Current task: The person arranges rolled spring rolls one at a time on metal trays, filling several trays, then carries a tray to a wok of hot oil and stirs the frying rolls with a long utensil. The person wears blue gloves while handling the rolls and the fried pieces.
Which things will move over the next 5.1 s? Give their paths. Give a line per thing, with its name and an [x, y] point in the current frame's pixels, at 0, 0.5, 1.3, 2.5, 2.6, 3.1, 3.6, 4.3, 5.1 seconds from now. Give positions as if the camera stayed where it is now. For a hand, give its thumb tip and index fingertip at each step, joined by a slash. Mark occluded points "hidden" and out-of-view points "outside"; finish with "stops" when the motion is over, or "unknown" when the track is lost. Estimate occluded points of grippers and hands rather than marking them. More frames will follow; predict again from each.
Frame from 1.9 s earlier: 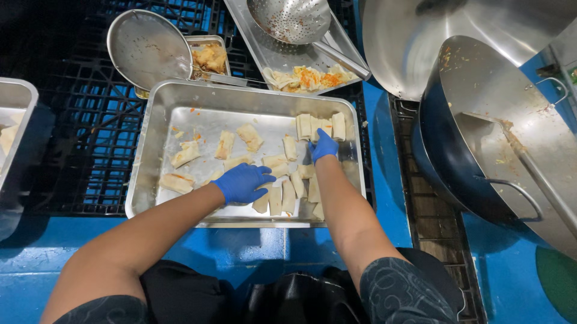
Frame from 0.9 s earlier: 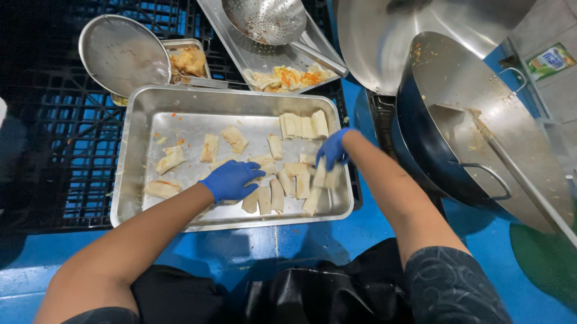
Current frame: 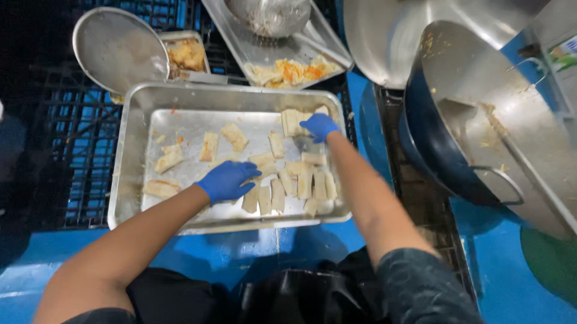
pale spring roll: [290, 122] [290, 122] [290, 122] [289, 121] [289, 120] [289, 125] [286, 127] [273, 132] [273, 132]
right hand: [293, 122]/[298, 126] [306, 116]/[296, 122] [305, 115]/[296, 120] [293, 108]/[297, 112] [288, 110]/[302, 112] [289, 119]/[309, 107] [285, 122]/[300, 108] [295, 129]/[300, 128] [330, 120]/[323, 123]

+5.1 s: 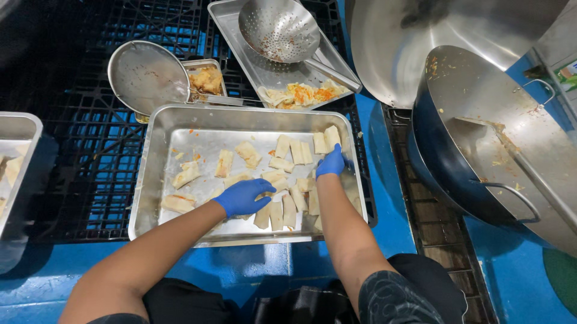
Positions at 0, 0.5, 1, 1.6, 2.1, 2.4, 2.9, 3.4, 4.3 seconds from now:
left hand: [269, 200]/[274, 192] [269, 201]/[274, 193] [269, 201]/[273, 193] [267, 201]/[272, 193] [268, 201]/[272, 193] [269, 201]/[273, 194] [269, 194]/[271, 187] [223, 157]/[220, 160] [236, 185]/[240, 175]
right hand: [340, 136]/[333, 138] [350, 143]/[338, 140] [318, 130]/[326, 140] [318, 135]/[322, 137] [327, 132]/[321, 139] [330, 130]/[321, 150] [315, 112]/[331, 126] [344, 130]/[350, 132] [378, 136]/[385, 138]

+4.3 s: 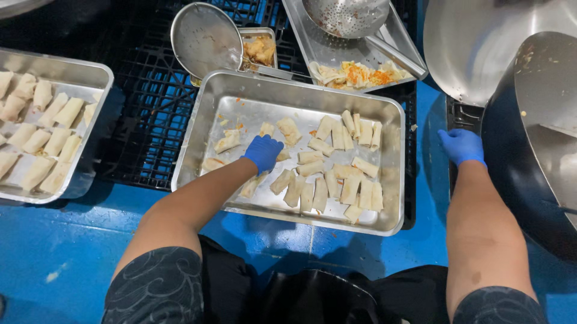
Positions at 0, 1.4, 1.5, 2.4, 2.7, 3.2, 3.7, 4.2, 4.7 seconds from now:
orange-stained spring roll: [266, 131] [252, 125] stops
pale spring roll: [255, 184] [255, 184] [255, 184] [255, 184] [255, 184] [255, 184] [248, 174] [256, 176] [257, 171]
pale spring roll: [280, 155] [266, 135] stops
torn spring roll: [249, 170] [249, 170] [249, 170] [247, 171] [247, 171] [246, 161] [244, 149] stops
left hand: [273, 159]/[279, 150] [233, 151]/[229, 129] [233, 146]/[227, 129] [260, 166]/[254, 161] [259, 167]/[252, 162] [247, 145]/[245, 136] [258, 171]/[245, 168] [256, 181]/[252, 173] [274, 148]/[265, 136]
right hand: [437, 131]/[444, 134] [433, 136]/[439, 140] [433, 135]/[440, 139] [433, 136]/[439, 141] [433, 136]/[438, 140] stops

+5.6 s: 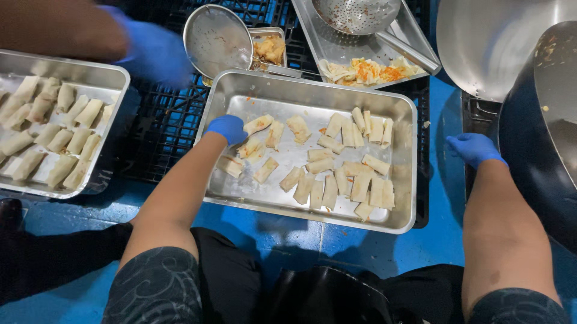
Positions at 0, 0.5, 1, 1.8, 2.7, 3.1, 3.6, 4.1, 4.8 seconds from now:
pale spring roll: [240, 136] [240, 135] [239, 134] [247, 132] [268, 137] [283, 142] [291, 155] stops
left hand: [247, 136]/[239, 133] [233, 138]/[232, 130] [243, 136]/[236, 130] [252, 134]/[256, 135] [275, 143]/[275, 144] [281, 141]/[293, 140] [284, 159]/[290, 148] [283, 142]/[280, 138] [237, 163]/[233, 157]

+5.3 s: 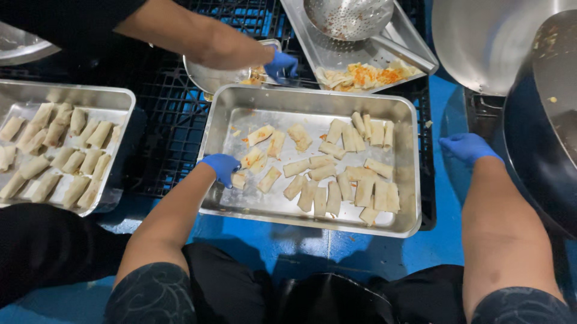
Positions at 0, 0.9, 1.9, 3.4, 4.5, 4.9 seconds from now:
spring roll with orange seam: [236, 179] [241, 141] hidden [236, 150] stops
pale spring roll: [269, 179] [269, 179] [269, 179] [269, 179] [261, 196] [274, 209]
left hand: [229, 190]/[237, 173] [245, 151]/[236, 140] [255, 157]/[254, 147] [278, 181]/[266, 170] [275, 199]/[274, 192] [274, 216]/[274, 207]
right hand: [437, 138]/[439, 143] [441, 139]/[446, 141] [444, 142]/[448, 145] stops

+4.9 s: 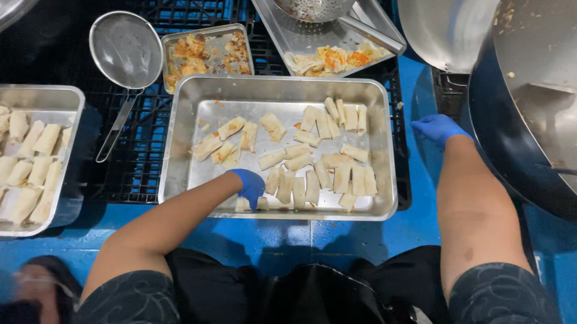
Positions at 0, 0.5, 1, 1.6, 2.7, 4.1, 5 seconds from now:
spring roll with orange seam: [206, 147] [206, 147] [206, 147] [206, 147] [206, 147] [213, 141] [218, 137]
left hand: [253, 211]/[253, 201] [244, 141]/[242, 133] [251, 150]/[256, 140] [273, 139]/[285, 127] [195, 114]/[183, 113] [213, 131]/[211, 125] [216, 139]/[218, 128]

